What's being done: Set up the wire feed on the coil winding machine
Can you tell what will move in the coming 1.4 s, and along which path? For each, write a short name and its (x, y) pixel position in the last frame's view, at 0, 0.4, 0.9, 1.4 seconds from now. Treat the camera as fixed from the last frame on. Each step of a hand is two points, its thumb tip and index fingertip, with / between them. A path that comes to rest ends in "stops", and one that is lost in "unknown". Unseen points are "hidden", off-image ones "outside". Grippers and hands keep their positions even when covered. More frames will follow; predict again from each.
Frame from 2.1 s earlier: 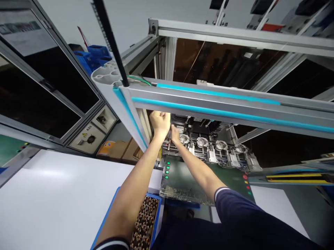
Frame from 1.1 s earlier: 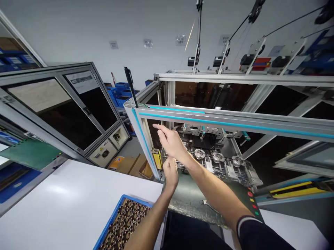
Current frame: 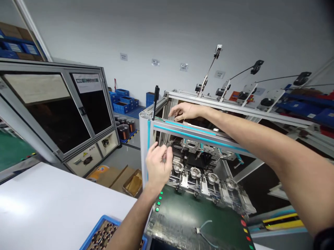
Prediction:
thin copper wire: (172, 117) (184, 94) (189, 99) (182, 97)
right hand: (177, 122)/(170, 118) (178, 106)/(184, 99) (188, 115)/(193, 115) (172, 86)/(182, 85)

